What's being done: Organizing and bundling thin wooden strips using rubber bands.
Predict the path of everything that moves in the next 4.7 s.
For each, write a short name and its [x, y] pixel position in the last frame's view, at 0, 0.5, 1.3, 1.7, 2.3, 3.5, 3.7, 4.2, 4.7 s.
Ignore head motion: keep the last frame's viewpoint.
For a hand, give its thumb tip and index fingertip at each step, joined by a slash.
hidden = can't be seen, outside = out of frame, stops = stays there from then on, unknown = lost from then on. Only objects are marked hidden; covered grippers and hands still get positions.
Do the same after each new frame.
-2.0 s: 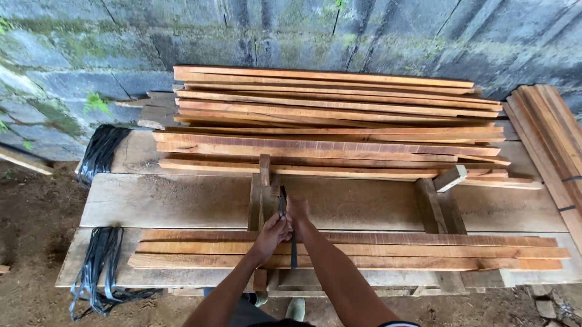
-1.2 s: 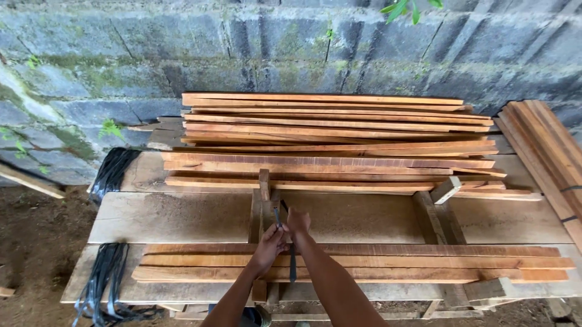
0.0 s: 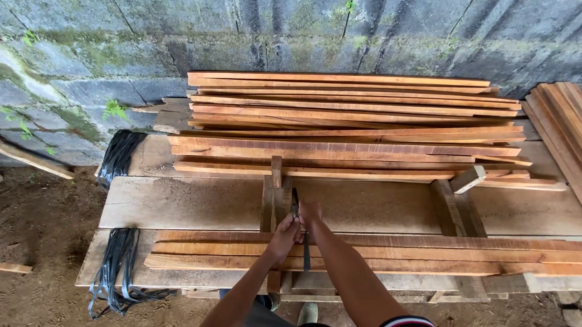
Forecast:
black rubber band: [306, 249] [305, 248] [302, 244] [301, 243] [299, 242] [302, 245] [300, 240] [300, 237] [301, 235]
left hand: [297, 217]/[303, 223] [295, 218]/[303, 223] [288, 211]/[295, 218] [294, 215]/[298, 224] [288, 205]/[297, 212] [293, 209]/[301, 216] [292, 205]/[299, 212] [296, 210]/[302, 210] [296, 209]/[303, 211]
right hand: [300, 201]/[299, 209] [299, 217]/[303, 211] [307, 198]/[303, 204] [297, 203]/[300, 209] [303, 197]/[303, 204] [298, 205]/[299, 211] [299, 198]/[300, 201] [292, 200]/[297, 201] [299, 194]/[299, 201]

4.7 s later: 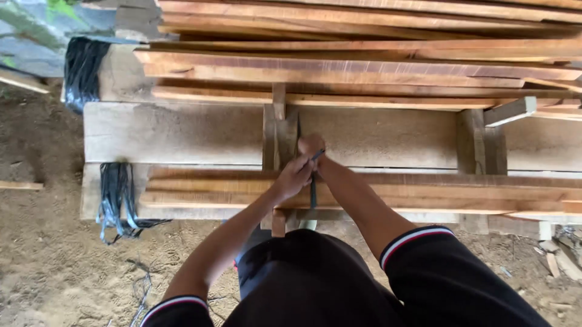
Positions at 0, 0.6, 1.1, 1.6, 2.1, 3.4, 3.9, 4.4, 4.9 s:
black rubber band: [313, 184] [311, 185] [311, 203] [310, 203] [308, 199] [312, 210] [311, 206] stops
left hand: [310, 164]/[317, 165] [310, 160]/[314, 163] [297, 159]/[300, 155] [294, 166]/[299, 163] [302, 186]/[303, 184] [311, 186]/[310, 179] [312, 187]/[307, 181] [307, 184]/[306, 182] [312, 185]/[308, 183]
right hand: [308, 136]/[308, 143] [322, 128]/[320, 140] [315, 204]/[317, 205] [312, 203]/[313, 201] [311, 199]/[308, 192] [325, 198]/[316, 174] [298, 177]/[292, 150] [311, 194]/[318, 185] [315, 197]/[313, 191]

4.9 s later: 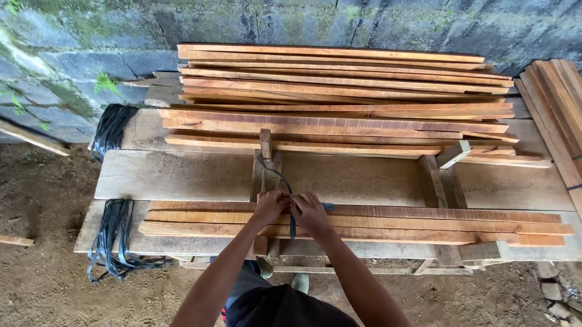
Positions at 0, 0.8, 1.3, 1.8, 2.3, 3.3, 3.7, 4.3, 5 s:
left hand: [292, 199]/[289, 198] [288, 206]/[279, 204] [287, 205]/[276, 204] [289, 203]/[277, 201] [287, 200]/[280, 199] [292, 199]/[284, 200] [291, 205]/[280, 211] [291, 196]/[287, 205] [282, 190]/[281, 191]
right hand: [291, 201]/[290, 198] [293, 206]/[292, 203] [293, 204]/[296, 207] [295, 201]/[300, 204] [295, 200]/[300, 202] [295, 193]/[297, 196] [292, 193]/[295, 191] [290, 178]/[296, 181] [291, 179]/[293, 180]

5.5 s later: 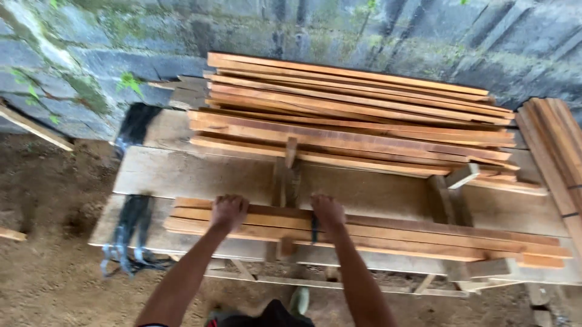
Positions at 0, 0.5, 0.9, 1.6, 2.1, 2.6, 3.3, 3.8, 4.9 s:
bundle of thin wooden strips: [366, 234] [361, 237] [349, 246] [364, 233] [371, 232] stops
black rubber band: hidden hidden hidden hidden hidden [140, 222] [104, 215] [176, 233] [364, 250]
left hand: [247, 199]/[242, 205] [233, 217]/[236, 198] [193, 223]/[190, 199] [196, 222]/[195, 197] [153, 202]/[157, 200] [150, 205]/[151, 207] [108, 185]/[118, 188] [174, 205]/[175, 201] [283, 226]/[279, 225]
right hand: [314, 199]/[317, 200] [286, 201]/[293, 198] [236, 203]/[248, 201] [238, 201]/[245, 196] [241, 200]/[246, 195] [240, 201]/[245, 196] [241, 203]/[245, 197] [194, 230]/[202, 209] [414, 272]/[418, 263]

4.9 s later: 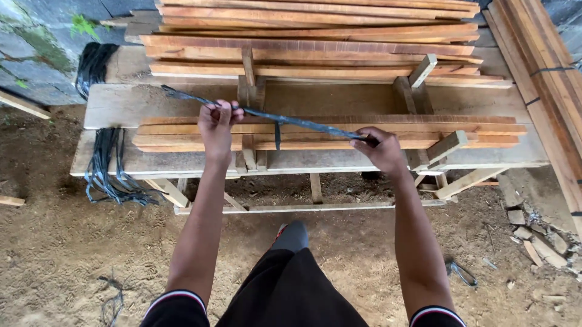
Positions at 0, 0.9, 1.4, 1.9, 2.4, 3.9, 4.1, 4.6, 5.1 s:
black rubber band: [305, 124] [356, 103] [396, 113] [390, 121] [388, 122] [398, 135] [397, 136] [403, 132] [410, 144]
left hand: [225, 103]/[222, 104] [323, 80]/[321, 79] [342, 117]/[331, 111] [352, 137]/[337, 116] [340, 152]/[339, 118] [378, 165]/[371, 160] [380, 163]/[375, 163] [385, 165]/[390, 163] [388, 170]/[401, 155]
right hand: [354, 144]/[357, 135] [345, 101]/[342, 97] [384, 105]/[381, 103] [380, 112]/[380, 114] [377, 115]/[378, 116] [382, 119]/[383, 126] [379, 119]/[380, 126] [380, 114]/[377, 113] [411, 132]/[405, 133]

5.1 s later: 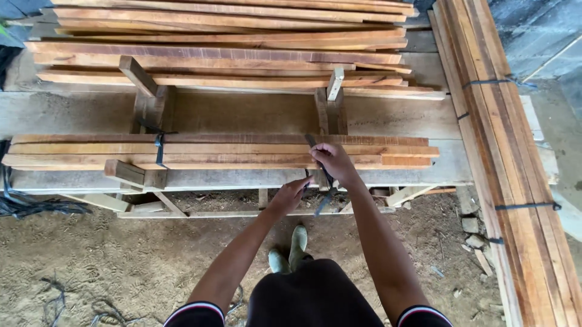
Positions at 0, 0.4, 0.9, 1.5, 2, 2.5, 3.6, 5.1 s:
black rubber band: [319, 163] [319, 178] [315, 142] [313, 143] [313, 148] [313, 148] [313, 146] [314, 140]
left hand: [299, 189]/[314, 174] [300, 190]/[313, 177] [310, 134]/[316, 125] [306, 111]/[305, 112] [312, 114]/[307, 113] [313, 116]/[309, 114] [318, 131]/[314, 128] [313, 120]/[311, 120]
right hand: [314, 153]/[311, 153] [323, 156]/[312, 155] [326, 123]/[324, 125] [331, 109]/[324, 119] [331, 110]/[326, 118] [343, 105]/[335, 111] [327, 106]/[326, 114] [317, 121]/[318, 120]

